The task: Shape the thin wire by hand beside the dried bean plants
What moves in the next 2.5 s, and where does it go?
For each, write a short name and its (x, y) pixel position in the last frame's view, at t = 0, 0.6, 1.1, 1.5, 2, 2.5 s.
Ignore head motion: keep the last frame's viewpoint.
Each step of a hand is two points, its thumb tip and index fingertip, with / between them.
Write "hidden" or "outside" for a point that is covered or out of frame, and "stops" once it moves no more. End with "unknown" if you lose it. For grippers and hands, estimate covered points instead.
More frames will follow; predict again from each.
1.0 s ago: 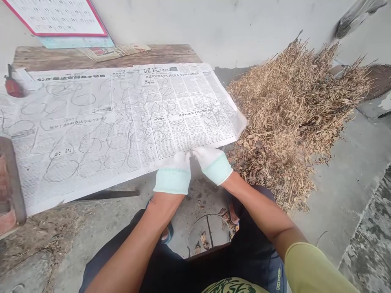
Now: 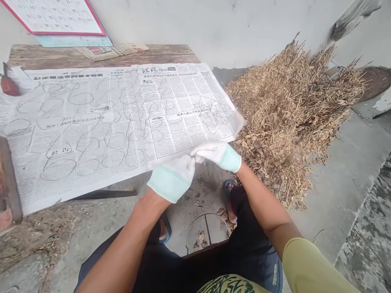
thin metal wire: (195, 157) (193, 156) (192, 153) (191, 148) (193, 142) (193, 149)
left hand: (186, 163)/(188, 170) (177, 167)/(184, 169) (180, 159)/(183, 162) (182, 155)/(187, 159) (184, 150)/(186, 153) (181, 153)/(191, 166)
right hand: (196, 153)/(190, 156) (195, 150)/(191, 152) (192, 146)/(186, 150) (190, 141)/(184, 144) (196, 146)/(190, 137) (198, 145)/(190, 147)

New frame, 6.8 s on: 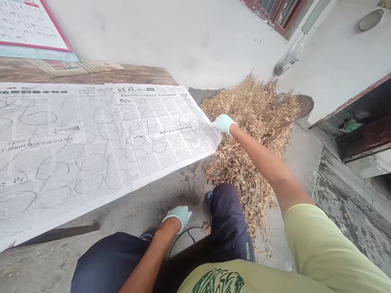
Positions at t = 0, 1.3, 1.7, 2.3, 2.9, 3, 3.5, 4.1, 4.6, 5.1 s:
thin metal wire: hidden (204, 118) (200, 119) (182, 195) (170, 169) (171, 167) (179, 160) (184, 161) (179, 158) (177, 150)
right hand: (212, 126)/(215, 131) (206, 115)/(206, 119) (203, 113)/(203, 115) (187, 179)/(189, 182) (180, 159)/(172, 163) (178, 160)/(171, 166) (187, 146)/(192, 159) (184, 147)/(196, 159) (178, 154)/(184, 163) (181, 147)/(171, 147)

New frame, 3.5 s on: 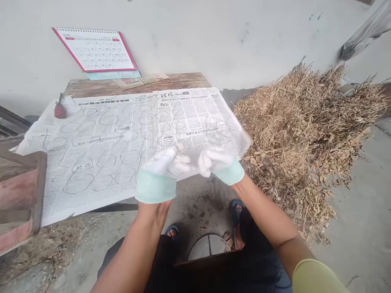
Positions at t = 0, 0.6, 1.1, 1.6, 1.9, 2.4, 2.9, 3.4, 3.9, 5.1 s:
thin metal wire: (194, 166) (199, 168) (196, 164) (196, 154) (196, 156) (197, 154) (195, 160) (192, 166) (192, 170) (199, 171)
left hand: (179, 147)/(182, 147) (183, 154)/(189, 170) (183, 153)/(199, 167) (180, 156)/(193, 157) (186, 156)/(197, 161) (190, 157)/(195, 155) (196, 162)/(197, 154) (195, 169)/(189, 182) (185, 164)/(182, 177) (188, 173)/(189, 181)
right hand: (204, 151)/(210, 167) (202, 152)/(215, 167) (196, 159)/(202, 169) (202, 150)/(193, 149) (199, 154)/(193, 156) (202, 150)/(194, 151) (205, 162)/(198, 165) (198, 165)/(195, 171) (196, 158)/(194, 167) (204, 161)/(194, 167)

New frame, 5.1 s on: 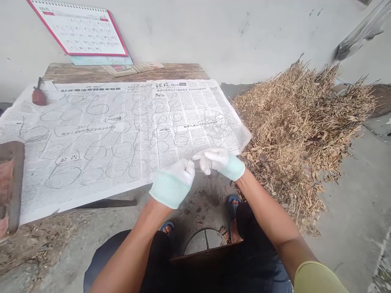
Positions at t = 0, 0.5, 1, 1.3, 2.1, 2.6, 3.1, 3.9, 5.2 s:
thin metal wire: (197, 164) (208, 179) (203, 169) (199, 165) (203, 166) (205, 167) (206, 171) (211, 169) (170, 148)
left hand: (186, 167)/(187, 175) (194, 174)/(189, 191) (189, 168)/(189, 181) (192, 162)/(187, 176) (192, 165)/(191, 176) (198, 168)/(195, 178) (199, 171)/(197, 179) (203, 167)/(202, 176) (91, 156)/(110, 164)
right hand: (204, 153)/(193, 160) (201, 162)/(197, 163) (202, 157)/(197, 159) (199, 157)/(192, 157) (200, 154)/(196, 151) (203, 150)/(199, 157) (201, 151)/(199, 159) (205, 150)/(201, 157) (164, 152)/(171, 158)

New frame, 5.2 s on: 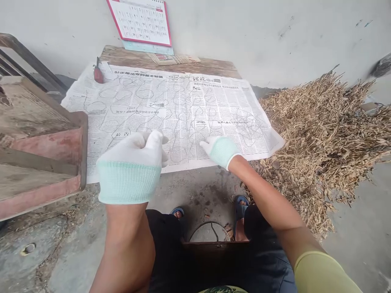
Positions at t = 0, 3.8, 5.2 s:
thin metal wire: hidden (261, 110) (229, 155)
left hand: (156, 136)/(165, 146) (212, 153)/(201, 165) unknown
right hand: (197, 143)/(202, 150) (261, 103)/(264, 111) (244, 145)/(233, 152)

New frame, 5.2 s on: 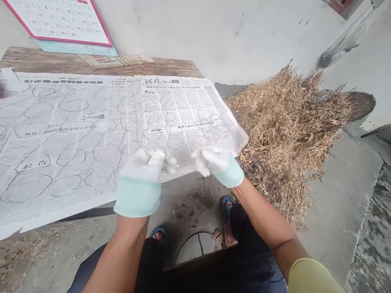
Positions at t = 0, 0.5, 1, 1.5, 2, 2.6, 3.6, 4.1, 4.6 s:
thin metal wire: (185, 164) (186, 176) (180, 181) (193, 171) (192, 169) (194, 158) (190, 168) (193, 170) (195, 183)
right hand: (200, 150)/(192, 159) (204, 159)/(208, 179) (202, 168)/(214, 192) (206, 159)/(217, 180) (201, 158)/(201, 177) (206, 150)/(191, 156) (192, 164)/(186, 171) (194, 175)/(190, 156) (201, 171)/(188, 170)

